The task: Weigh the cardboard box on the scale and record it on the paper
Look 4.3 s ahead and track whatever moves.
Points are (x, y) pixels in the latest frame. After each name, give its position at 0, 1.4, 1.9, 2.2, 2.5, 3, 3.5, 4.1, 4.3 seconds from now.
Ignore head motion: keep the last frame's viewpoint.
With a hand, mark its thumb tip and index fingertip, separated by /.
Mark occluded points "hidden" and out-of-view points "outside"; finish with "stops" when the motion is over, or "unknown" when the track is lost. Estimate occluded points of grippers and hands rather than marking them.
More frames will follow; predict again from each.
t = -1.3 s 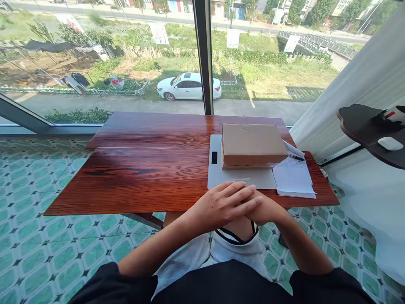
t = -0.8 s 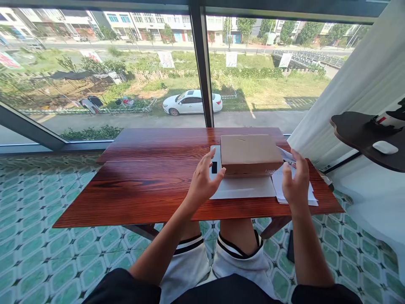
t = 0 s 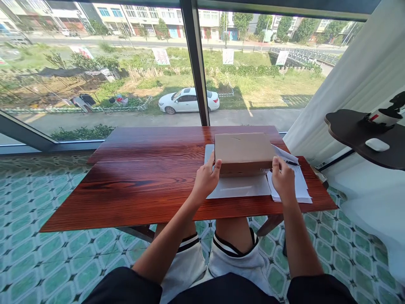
brown cardboard box: (244, 153) (191, 153) (167, 156) (162, 162) (159, 166) (159, 168) (163, 168) (184, 166) (184, 166)
right hand: (275, 157)/(270, 157) (225, 156)/(221, 151) (201, 159)/(197, 154) (193, 164)/(190, 160) (189, 171)/(187, 168) (183, 179)/(189, 169) (185, 179)/(190, 170) (219, 170)/(219, 159) (258, 156)/(255, 150)

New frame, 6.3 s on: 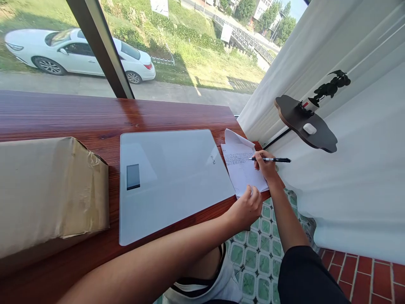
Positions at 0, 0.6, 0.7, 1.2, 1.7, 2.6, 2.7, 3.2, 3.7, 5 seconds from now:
black pen: (270, 160) (267, 159) (267, 158) (268, 158) (267, 157) (268, 157) (268, 157) (268, 157) (276, 158) (255, 149)
right hand: (256, 153)/(255, 158) (251, 153)/(255, 161) (251, 153)/(254, 161) (252, 153)/(254, 161) (252, 153)/(254, 161) (253, 152)/(254, 161) (253, 153)/(254, 160) (254, 153)/(255, 161) (265, 147)/(263, 153) (256, 152)/(251, 147)

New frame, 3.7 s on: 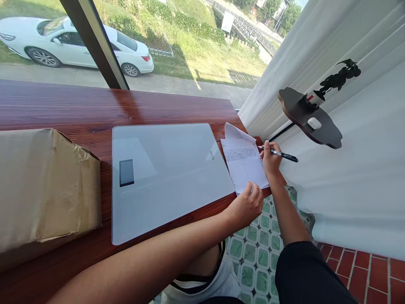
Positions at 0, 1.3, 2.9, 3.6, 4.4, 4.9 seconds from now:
brown cardboard box: (39, 190) (39, 190) (39, 190) outside outside outside
black pen: (278, 154) (247, 142) (247, 146) stops
right hand: (267, 142)/(264, 149) (257, 147)/(252, 142) unknown

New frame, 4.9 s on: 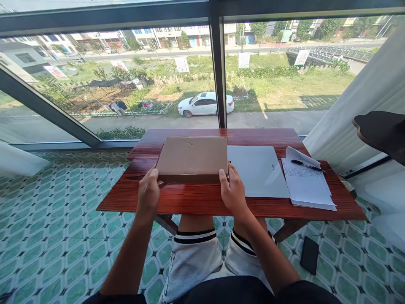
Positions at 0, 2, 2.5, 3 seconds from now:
brown cardboard box: (193, 160) hidden hidden (263, 153)

